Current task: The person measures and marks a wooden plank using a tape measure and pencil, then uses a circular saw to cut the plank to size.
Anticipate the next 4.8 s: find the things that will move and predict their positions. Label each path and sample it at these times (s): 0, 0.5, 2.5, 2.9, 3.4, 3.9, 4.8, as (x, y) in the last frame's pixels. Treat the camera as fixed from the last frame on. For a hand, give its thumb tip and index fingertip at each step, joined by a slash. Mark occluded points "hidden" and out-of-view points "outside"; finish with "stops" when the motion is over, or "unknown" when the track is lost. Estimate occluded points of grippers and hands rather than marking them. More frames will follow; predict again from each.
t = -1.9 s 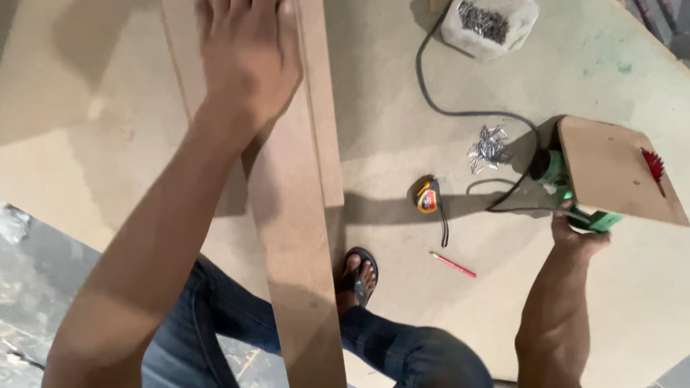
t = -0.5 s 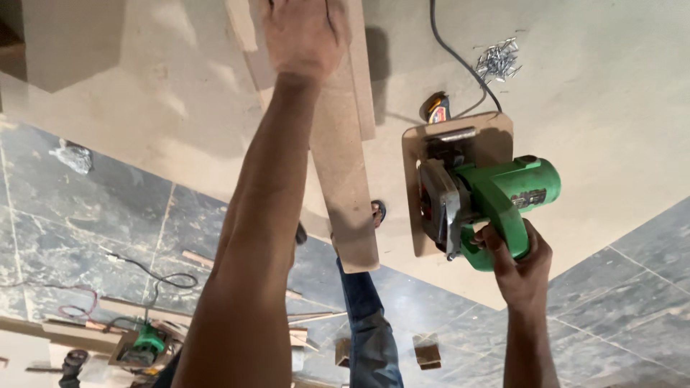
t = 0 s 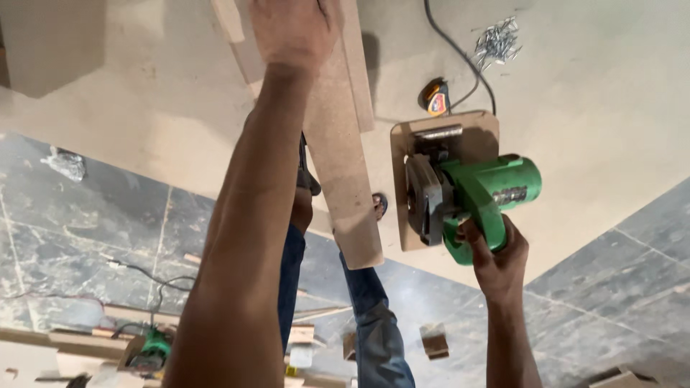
green circular saw with wooden base plate: (461, 192) (465, 229) (475, 242) (474, 237) (455, 192) (463, 179) (458, 179)
right hand: (469, 224)/(469, 223) (471, 256)/(471, 248) (479, 273)/(477, 263) (479, 277)/(477, 272) (460, 239)/(460, 238) (469, 227)/(468, 224) (463, 224)/(464, 222)

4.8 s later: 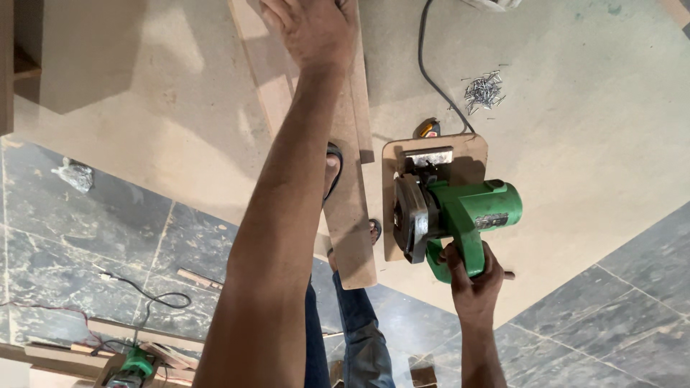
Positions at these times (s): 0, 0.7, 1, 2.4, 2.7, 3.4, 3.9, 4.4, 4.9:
green circular saw with wooden base plate: (447, 209) (449, 208) (439, 207) (427, 190) (444, 200) (432, 198) (425, 190) (425, 174) (426, 128)
left hand: outside (345, 14)/outside (337, 21)/outside unknown
right hand: (451, 250)/(452, 248) (451, 250)/(452, 248) (441, 251)/(445, 251) (422, 230)/(427, 230) (444, 241)/(446, 239) (431, 237)/(437, 235) (421, 232)/(426, 232) (421, 217)/(425, 217) (418, 172)/(426, 176)

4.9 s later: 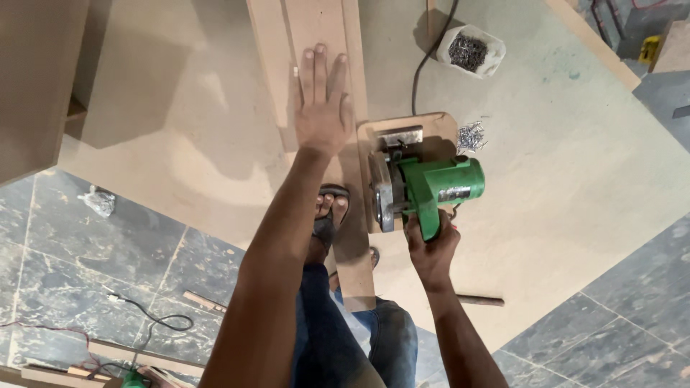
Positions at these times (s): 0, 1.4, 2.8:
green circular saw with wooden base plate: (418, 181) (415, 57) (419, 53)
right hand: (412, 216)/(419, 218) (409, 88)/(410, 92) (426, 66)/(423, 62)

